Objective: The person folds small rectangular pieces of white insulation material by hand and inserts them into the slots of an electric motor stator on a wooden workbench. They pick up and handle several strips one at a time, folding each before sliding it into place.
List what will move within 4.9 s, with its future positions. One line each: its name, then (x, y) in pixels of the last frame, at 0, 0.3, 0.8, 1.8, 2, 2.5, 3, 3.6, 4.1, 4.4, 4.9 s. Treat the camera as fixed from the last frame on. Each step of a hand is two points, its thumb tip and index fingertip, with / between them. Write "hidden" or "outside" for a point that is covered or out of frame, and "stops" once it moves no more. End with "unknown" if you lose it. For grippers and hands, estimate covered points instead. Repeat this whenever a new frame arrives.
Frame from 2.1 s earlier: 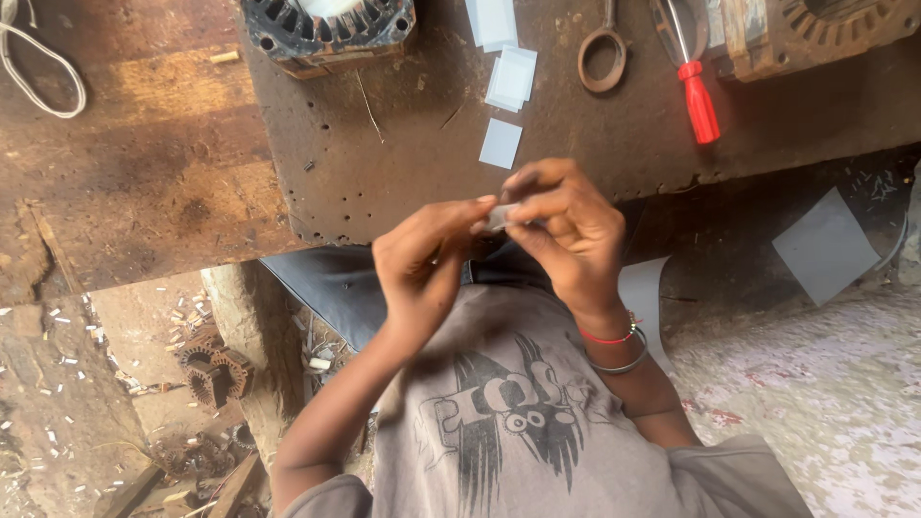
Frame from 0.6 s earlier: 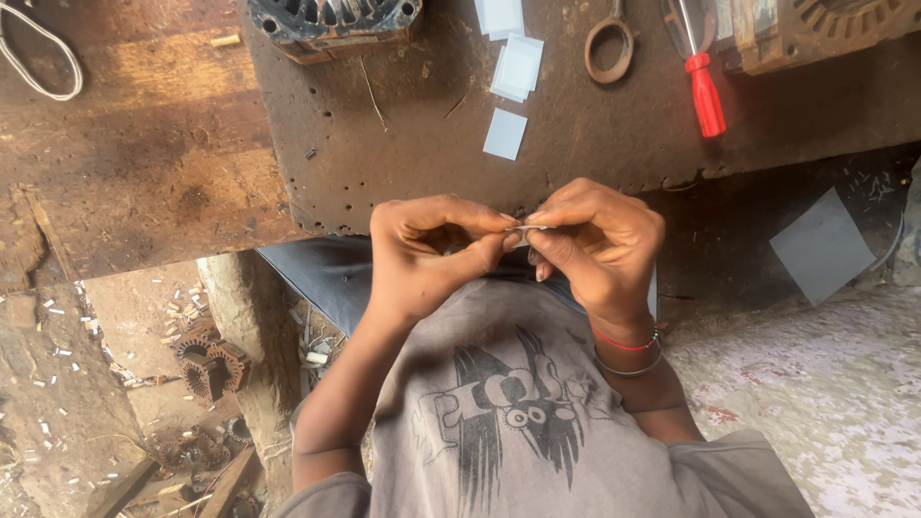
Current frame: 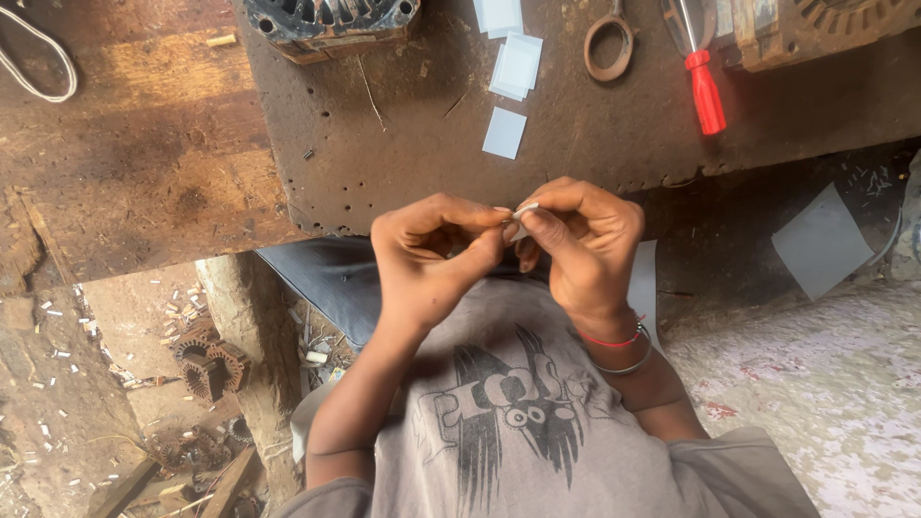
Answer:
folded white insulation strip: (525, 211) (528, 200) (570, 122) (583, 113) (592, 117) (549, 168) (548, 195) (525, 201) (543, 195) (550, 190) (533, 193)
white insulation piece: (517, 220) (512, 201) hidden hidden hidden hidden hidden hidden hidden hidden hidden
white insulation piece: (504, 132) (504, 132) (504, 132) (512, 157) (518, 188) (531, 185) (540, 208) (513, 214) (532, 209) (540, 204) (522, 204)
left hand: (496, 231)/(494, 216) (490, 212)/(487, 187) outside (512, 217)/(513, 172) (502, 230)/(514, 202) (511, 190)/(509, 162) (523, 211)/(520, 184) (492, 214)/(494, 189) (517, 207)/(520, 184) (523, 200)/(526, 176) (508, 214)/(511, 184)
right hand: (533, 212)/(529, 214) (530, 203)/(529, 191) (581, 128)/(584, 121) (590, 119)/(595, 110) (599, 122)/(604, 116) (547, 181)/(563, 172) (556, 201)/(555, 185) (530, 208)/(532, 191) (547, 199)/(549, 186) (555, 195)/(557, 183) (546, 197)/(545, 192)

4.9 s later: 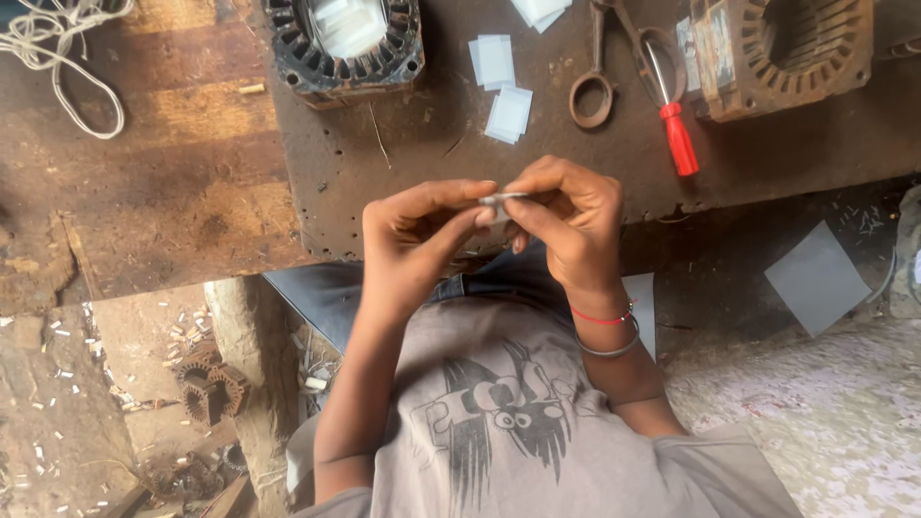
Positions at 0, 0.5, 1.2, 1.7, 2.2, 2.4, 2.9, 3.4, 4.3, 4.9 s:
folded white insulation strip: (505, 197) (508, 213) (519, 176) (527, 151) (564, 143) (587, 144) (583, 152) (499, 192) (496, 201) hidden
white insulation piece: (495, 207) (498, 217) (496, 209) (447, 144) hidden hidden hidden hidden hidden hidden
white insulation piece: (509, 112) (509, 112) (509, 112) (509, 112) (509, 112) (509, 112) (496, 217) (476, 204) (476, 206) (488, 202)
left hand: (483, 216)/(485, 190) (485, 228)/(486, 207) (480, 215)/(475, 200) (417, 153)/(417, 144) (305, 31)/outside (464, 149)/(485, 98) (481, 254)/(496, 229) (469, 212)/(466, 180) (458, 221)/(462, 195) (471, 213)/(467, 195)
right hand: (516, 201)/(515, 196) (511, 208)/(516, 208) (513, 205)/(507, 203) (534, 159)/(538, 151) (570, 152)/(577, 145) (593, 153)/(602, 147) (586, 161)/(597, 156) (502, 202)/(507, 178) (496, 208)/(495, 201) (520, 211)/(499, 202)

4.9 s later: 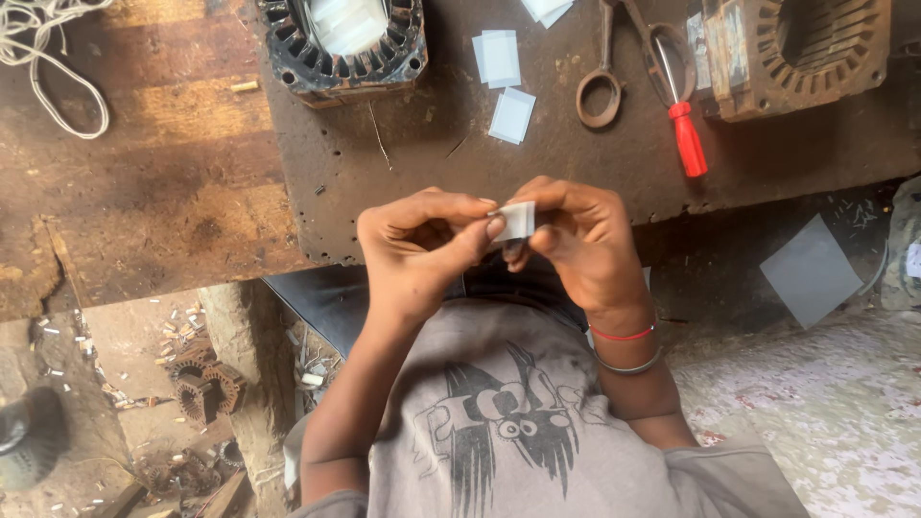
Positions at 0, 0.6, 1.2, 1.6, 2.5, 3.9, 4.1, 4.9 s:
folded white insulation strip: hidden hidden (549, 162) (583, 160) (529, 218) hidden hidden (562, 161)
white insulation piece: (512, 115) (512, 115) (512, 115) (533, 105) (519, 223) (518, 233) (522, 227) hidden
left hand: (489, 227)/(485, 208) (493, 222)/(491, 199) (345, 10)/outside (513, 186)/(522, 128) (501, 235)/(500, 209) (496, 238)/(490, 226) (497, 239)/(495, 227) (354, 29)/outside
right hand: (542, 226)/(519, 215) (528, 223)/(521, 203) (558, 166)/(560, 159) (586, 167)/(595, 156) (530, 227)/(535, 209) (545, 232)/(523, 225) (526, 229)/(528, 233) (567, 168)/(574, 160)

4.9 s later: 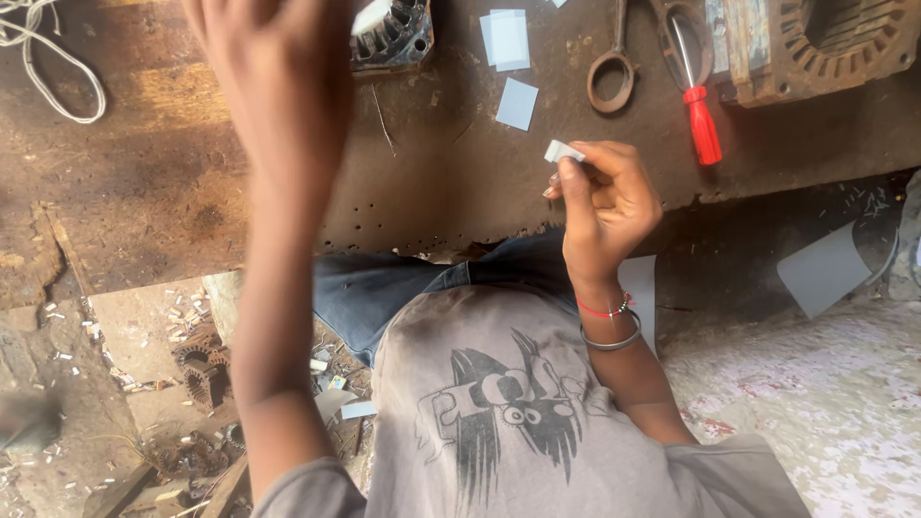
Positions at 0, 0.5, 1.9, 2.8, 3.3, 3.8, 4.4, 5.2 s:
folded white insulation strip: (563, 152) (593, 157) (536, 235) (543, 189) (547, 163) (566, 146) (577, 157) (529, 216)
white insulation piece: (517, 104) (515, 195) (517, 243) (517, 232) (496, 159) hidden hidden hidden
white insulation piece: (508, 36) (508, 36) (508, 36) (508, 36) (508, 36) (508, 36) (503, 179) (515, 224)
left hand: (343, 13)/outside (502, 247)/(518, 207) (502, 254)/(507, 225) (497, 242)/(493, 229) (449, 171)/(456, 151) (350, 37)/outside (506, 239)/(511, 191) (502, 233)/(502, 209)
right hand: (568, 159)/(575, 151) (596, 167)/(612, 156) (537, 235)/(541, 227) (532, 229)/(527, 226) (556, 169)/(558, 162) (572, 150)/(578, 142) (581, 162)/(586, 154) (534, 225)/(536, 205)

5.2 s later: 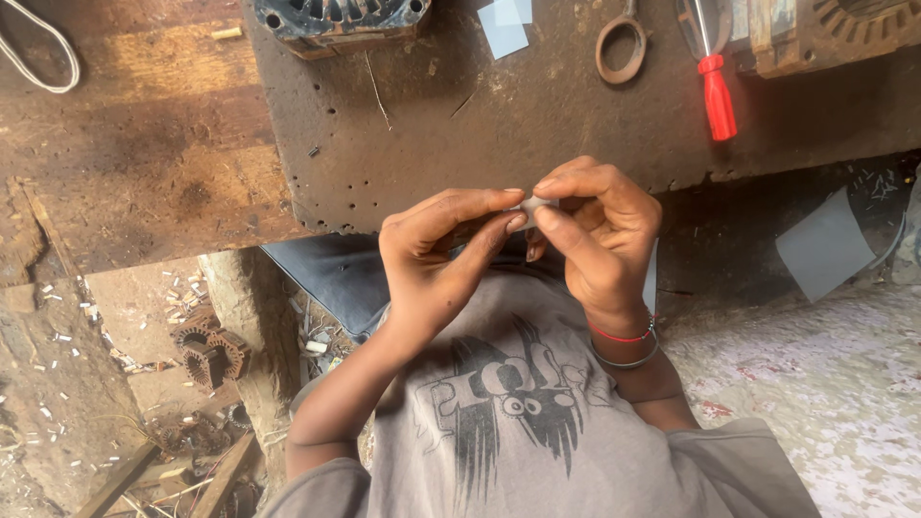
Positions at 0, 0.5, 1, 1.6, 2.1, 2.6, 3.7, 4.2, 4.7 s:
folded white insulation strip: (540, 203) (538, 205) (537, 225) (536, 193) (536, 167) (571, 126) (548, 186) (548, 197) (544, 203)
white insulation piece: (528, 213) (528, 217) (520, 234) (524, 222) (507, 172) hidden hidden hidden hidden
white insulation piece: (502, 29) (502, 29) (502, 29) (502, 29) (502, 29) (502, 29) (527, 202) (538, 208) (534, 212)
left hand: (511, 221)/(511, 195) (501, 225)/(509, 204) (503, 245)/(510, 219) (501, 227)/(495, 212) (479, 181)/(474, 149) outside (514, 212)/(519, 173) (515, 213)/(523, 185) (513, 220)/(521, 188)
right hand: (544, 212)/(547, 192) (544, 207)/(542, 186) (536, 225)/(547, 220) (548, 229)/(529, 216) (541, 176)/(540, 162) (581, 135)/(585, 125) (551, 201)/(566, 162) (553, 208)/(556, 188) (554, 206)/(556, 195)

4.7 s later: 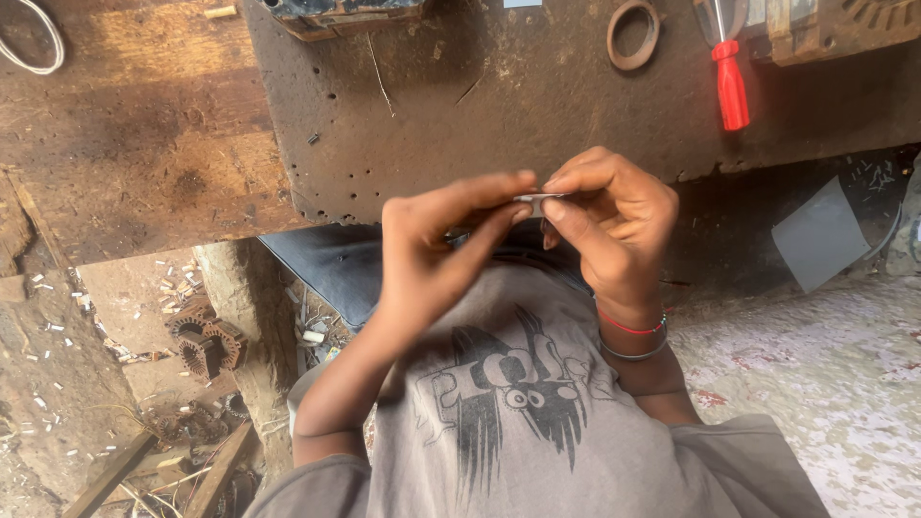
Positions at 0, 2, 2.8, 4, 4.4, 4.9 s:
folded white insulation strip: (543, 196) (554, 117) (581, 138) (542, 190) (542, 191) (547, 197)
white insulation piece: (522, 3) (522, 3) (506, 184) (528, 200) (526, 204) (530, 209)
left hand: (511, 214)/(519, 180) outside (480, 213)/(502, 187) (505, 209)/(512, 177) (503, 209)/(510, 180) (507, 211)/(515, 188)
right hand: (553, 198)/(556, 188) (562, 122)/(571, 112) (593, 137)/(601, 131) (542, 199)/(547, 183) (538, 199)/(546, 179) (542, 205)/(543, 194)

